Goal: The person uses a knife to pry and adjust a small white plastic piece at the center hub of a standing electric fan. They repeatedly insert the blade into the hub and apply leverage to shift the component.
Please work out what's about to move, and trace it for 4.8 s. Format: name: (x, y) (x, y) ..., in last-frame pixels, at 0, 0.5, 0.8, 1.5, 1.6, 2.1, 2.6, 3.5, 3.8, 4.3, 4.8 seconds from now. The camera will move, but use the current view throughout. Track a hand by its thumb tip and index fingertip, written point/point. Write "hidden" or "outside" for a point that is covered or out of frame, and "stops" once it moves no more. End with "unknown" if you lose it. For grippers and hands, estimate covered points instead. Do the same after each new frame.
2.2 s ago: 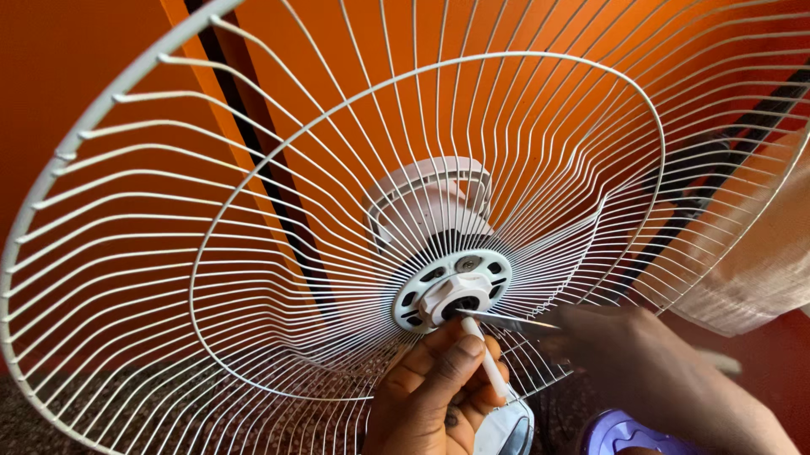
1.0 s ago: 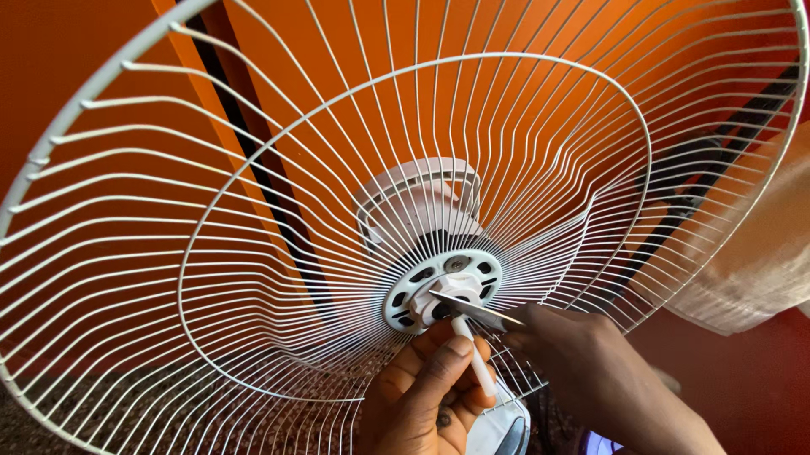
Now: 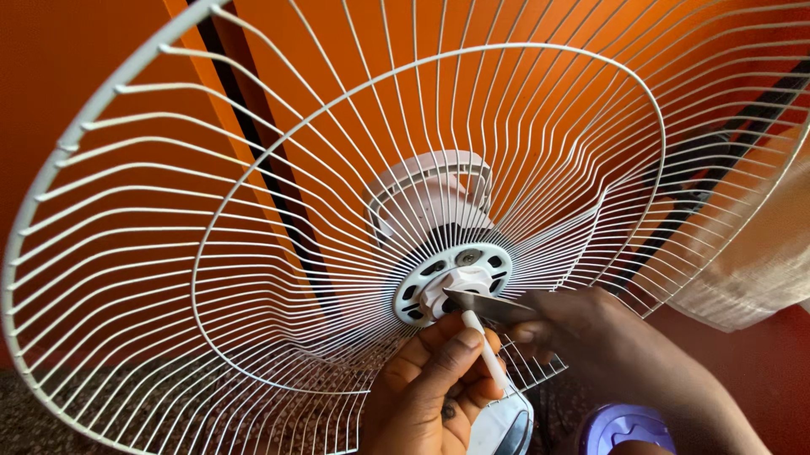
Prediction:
kitchen knife with black handle: (504, 310) (492, 304) (523, 291) (559, 310) (561, 312) (558, 315) (561, 313) (567, 318) (565, 319) (562, 320) (574, 322)
left hand: (468, 330)/(475, 321) (467, 326)/(474, 324) (463, 326)/(470, 318) (459, 309)/(470, 315) (462, 315)/(476, 319) (457, 299)/(466, 327) (453, 304)/(462, 323) (432, 291)/(484, 311) (465, 302)/(469, 330) (461, 305)/(472, 320) (465, 311)/(477, 321)
right hand: (526, 334)/(522, 335) (512, 340)/(517, 324) (535, 327)/(525, 326) (509, 349)/(515, 319) (512, 347)/(519, 318) (510, 351)/(515, 332) (510, 353)/(520, 332) (515, 351)/(528, 338) (513, 350)/(524, 336) (509, 349)/(518, 334) (522, 348)/(538, 347)

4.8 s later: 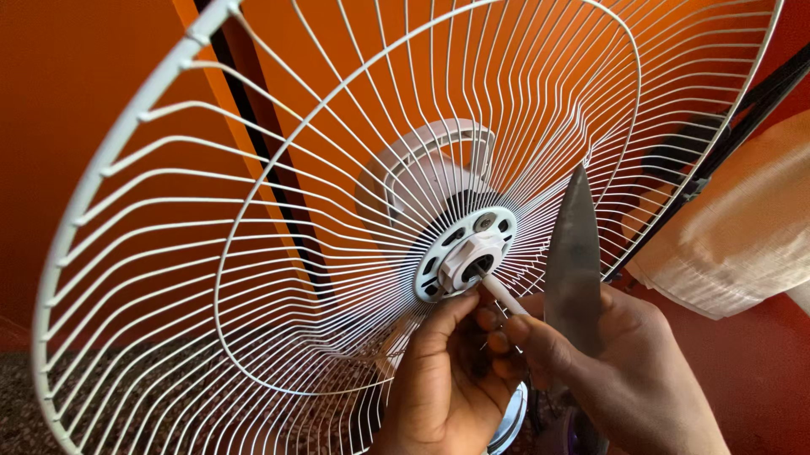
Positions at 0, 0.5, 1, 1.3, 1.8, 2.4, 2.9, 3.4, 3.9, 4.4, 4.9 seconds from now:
kitchen knife with black handle: (573, 301) (582, 306) (594, 294) (592, 300) (588, 297) (606, 294) (597, 300) (594, 295) stops
left hand: (467, 295)/(479, 305) (473, 280)/(497, 285) (474, 283)/(486, 285) (473, 283)/(488, 293) (467, 285)/(483, 297) (468, 289)/(488, 295) (480, 286)/(490, 302) (471, 286)/(486, 297) (473, 276)/(484, 294) (478, 279)/(504, 293) (475, 285)/(486, 300)
right hand: (524, 329)/(538, 328) (540, 314)/(541, 328) (514, 326)/(530, 293) (519, 319)/(528, 287) (525, 308)/(540, 307) (530, 306)/(547, 301) (529, 312)/(540, 301) (532, 320)/(546, 308) stops

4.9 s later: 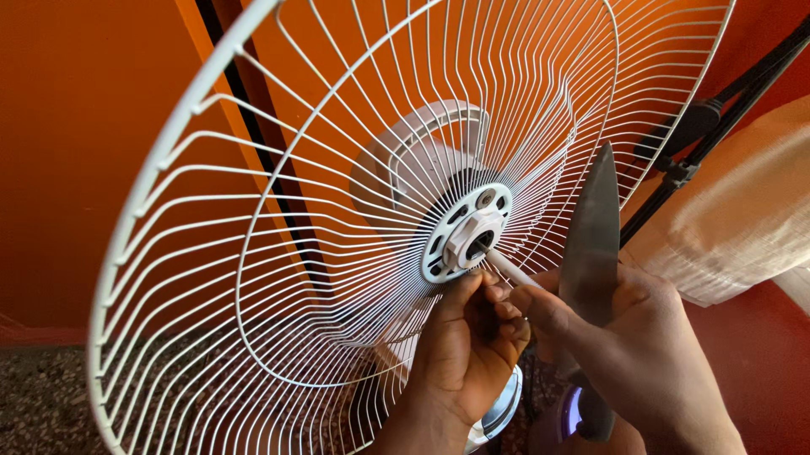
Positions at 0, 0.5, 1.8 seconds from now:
kitchen knife with black handle: (589, 281) (584, 284) (631, 337)
white standing fan with wire grille: (463, 229) (464, 229) (492, 250)
left hand: (475, 269)/(487, 284) (483, 258)/(506, 268) (428, 278)/(529, 285)
right hand: (531, 303)/(545, 294) (530, 295)/(544, 293) (601, 296)/(573, 326)

